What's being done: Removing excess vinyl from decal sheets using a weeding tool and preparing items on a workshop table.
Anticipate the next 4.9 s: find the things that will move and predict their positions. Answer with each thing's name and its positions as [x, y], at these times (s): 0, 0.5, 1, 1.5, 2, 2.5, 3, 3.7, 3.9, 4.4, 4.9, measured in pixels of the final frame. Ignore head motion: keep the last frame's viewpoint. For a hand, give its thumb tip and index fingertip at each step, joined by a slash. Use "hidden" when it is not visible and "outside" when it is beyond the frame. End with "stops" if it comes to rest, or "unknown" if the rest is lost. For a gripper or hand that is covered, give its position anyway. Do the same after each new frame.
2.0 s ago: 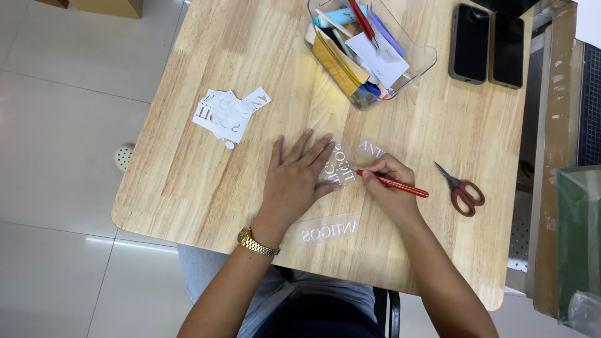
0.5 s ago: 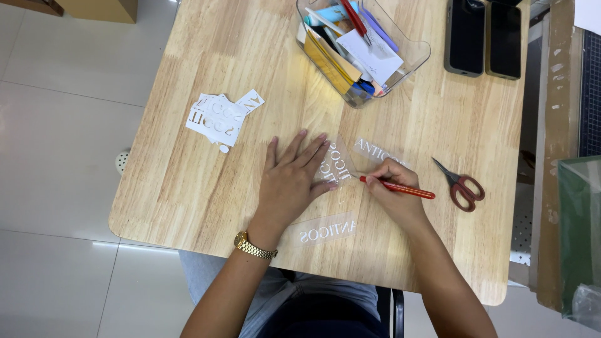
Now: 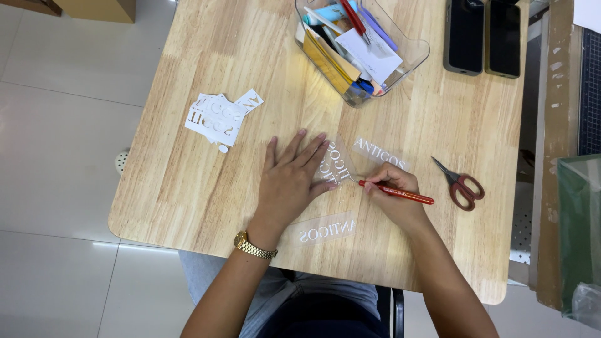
red-handled weeding tool: [393, 191] [390, 186] [394, 188] [392, 187] [396, 190] [386, 186] [379, 189] [380, 191] [389, 188] [394, 193] [398, 193]
left hand: [336, 186]/[327, 143] [336, 186]/[327, 143] [337, 187]/[327, 143] [336, 186]/[327, 143] [336, 186]/[327, 143] [323, 165]/[325, 137] [310, 166]/[326, 138] [312, 165]/[326, 139] [317, 163]/[327, 135] [339, 177]/[338, 178] [338, 176]/[341, 172]
right hand: [366, 186]/[370, 183] [365, 177]/[367, 175] [368, 180]/[370, 177] [366, 180]/[368, 178] [370, 184]/[372, 184] [361, 182]/[362, 176] [355, 186]/[351, 179] [357, 187]/[354, 181] [367, 180]/[362, 178] [373, 190]/[369, 185] [378, 190]/[373, 186]

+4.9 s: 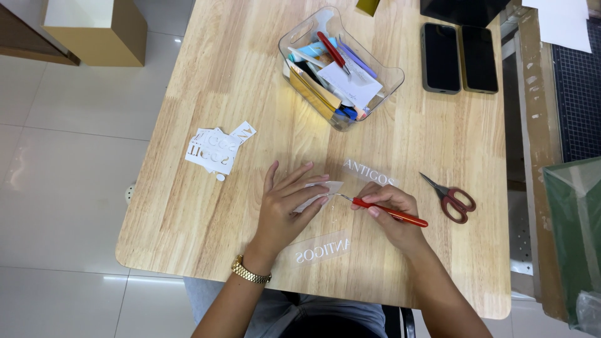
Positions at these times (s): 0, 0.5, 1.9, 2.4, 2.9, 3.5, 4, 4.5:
red-handled weeding tool: [386, 210] [384, 212] [421, 195] [421, 194] [424, 196] [380, 205] [374, 190] [379, 175]
clear decal sheet with two lines of white lettering: [319, 192] [321, 192] [369, 171] [367, 171] [370, 167] [332, 178] [271, 170] [308, 170]
left hand: [327, 198]/[329, 193] [329, 198]/[330, 197] [325, 203]/[330, 201] [328, 209]/[322, 206] [323, 203]/[327, 199] [312, 188]/[311, 169] [251, 163]/[257, 141] [307, 156]/[311, 143]
right hand: [367, 208]/[362, 205] [365, 211]/[359, 206] [394, 178]/[407, 190] [395, 179]/[407, 190] [396, 179]/[411, 186] [351, 196]/[369, 200] [370, 172]/[348, 172] [355, 159]/[356, 155]

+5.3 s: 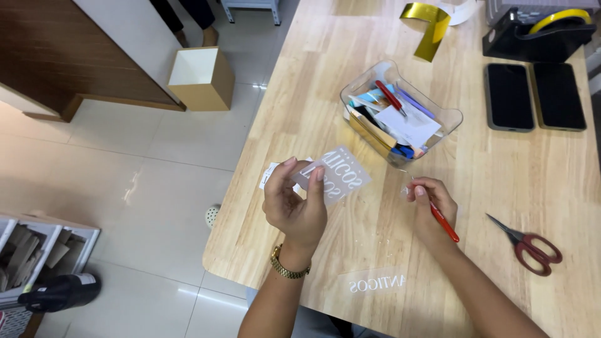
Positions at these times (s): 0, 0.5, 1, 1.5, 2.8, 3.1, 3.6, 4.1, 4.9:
red-handled weeding tool: [435, 210] [433, 209] [431, 208] [439, 217] [450, 220] stops
clear decal sheet with two lines of white lettering: [332, 176] [333, 197] [336, 214] [360, 195] [384, 208] [385, 208] [385, 208] [385, 208] [374, 205]
left hand: [319, 167]/[290, 160] [314, 191]/[276, 187] [316, 208]/[272, 206] [333, 179]/[343, 170] [392, 210]/[394, 196] [392, 209]/[395, 194] [393, 210]/[396, 194] [393, 209]/[396, 193] [384, 206]/[385, 190]
right hand: [420, 186]/[414, 184] [418, 186]/[412, 184] [415, 186]/[409, 185] [421, 195]/[418, 193] [418, 217]/[424, 213] stops

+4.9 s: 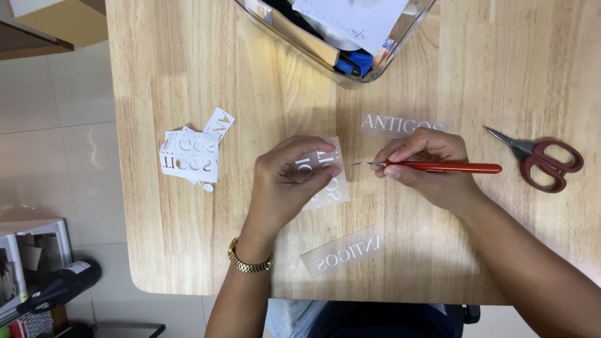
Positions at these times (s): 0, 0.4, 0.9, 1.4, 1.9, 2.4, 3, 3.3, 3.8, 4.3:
red-handled weeding tool: [431, 166] [434, 165] [401, 164] [389, 170] [390, 172] [392, 174] [392, 174] [393, 178] [391, 179] [392, 184]
clear decal sheet with two lines of white lettering: [322, 173] [322, 165] [322, 157] stops
left hand: [337, 169]/[334, 146] [333, 162]/[333, 142] [337, 156]/[324, 132] [339, 154]/[331, 134] [337, 159]/[336, 131] [343, 163]/[336, 130] stops
right hand: [386, 172]/[391, 165] [388, 159]/[392, 154] [365, 143]/[373, 140] [358, 147]/[363, 145] [358, 148]/[363, 146] [363, 149]/[366, 154] [362, 148]/[366, 156] [363, 152]/[368, 159] [365, 148]/[369, 161] [366, 154]/[368, 165]

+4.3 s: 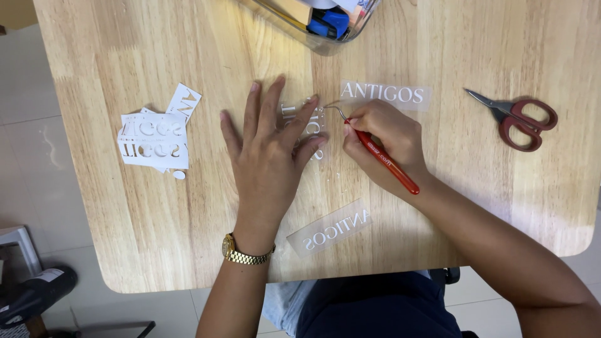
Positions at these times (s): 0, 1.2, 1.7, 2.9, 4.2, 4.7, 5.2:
red-handled weeding tool: [377, 153] [379, 159] [383, 165] [402, 190] [384, 260] [454, 267] [472, 241]
clear decal sheet with two lines of white lettering: [303, 132] [304, 133] [304, 131] [263, 123] [290, 218] [327, 212] [376, 242]
left hand: [326, 137]/[317, 98] [326, 138]/[317, 99] [327, 136]/[316, 98] [253, 146]/[225, 88] [261, 226]/[282, 185] [334, 234]/[337, 206] [377, 264]/[384, 255]
right hand: [349, 124]/[352, 136] [350, 130]/[354, 140] [354, 135]/[357, 150] [367, 166]/[367, 164] [338, 241]/[355, 239] [416, 246]/[393, 229] [400, 233]/[446, 219]

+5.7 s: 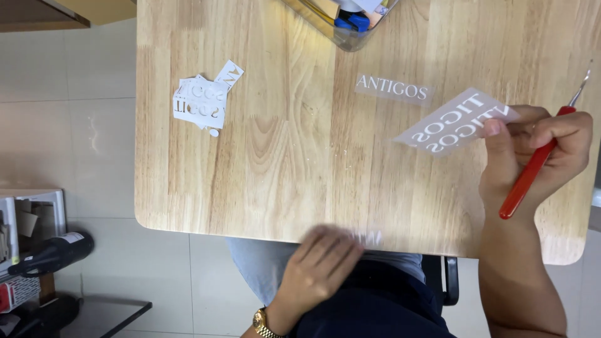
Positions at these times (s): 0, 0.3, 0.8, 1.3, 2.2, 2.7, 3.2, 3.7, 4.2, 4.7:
red-handled weeding tool: [542, 155] [577, 151] [563, 146] [555, 151] [543, 152] [544, 159] [532, 163] [521, 169] [510, 166] [512, 164]
clear decal sheet with two lines of white lettering: [456, 123] [522, 90] [504, 91] [497, 94] [487, 98] [489, 100] [483, 102] [475, 100] [469, 100] [472, 97]
clear ANTIGOS decal strip: [357, 238] [384, 212] [402, 179] [423, 183] stops
left hand: [350, 253]/[360, 246] [397, 220]/[399, 223] [428, 233]/[407, 169] [446, 247]/[438, 173] [416, 212]/[373, 141] [361, 199]/[297, 143] [331, 176]/[255, 141] [349, 277]/[324, 205] [368, 236]/[325, 163] [281, 212]/[207, 170]
right hand: [496, 116]/[534, 141] [564, 95]/[580, 126] [543, 94]/[565, 127] [534, 96]/[556, 128] [525, 100]/[545, 128] [528, 102]/[534, 107] [516, 103]/[522, 107] [512, 106]/[496, 128] [502, 104]/[487, 117] [506, 104]/[490, 121]

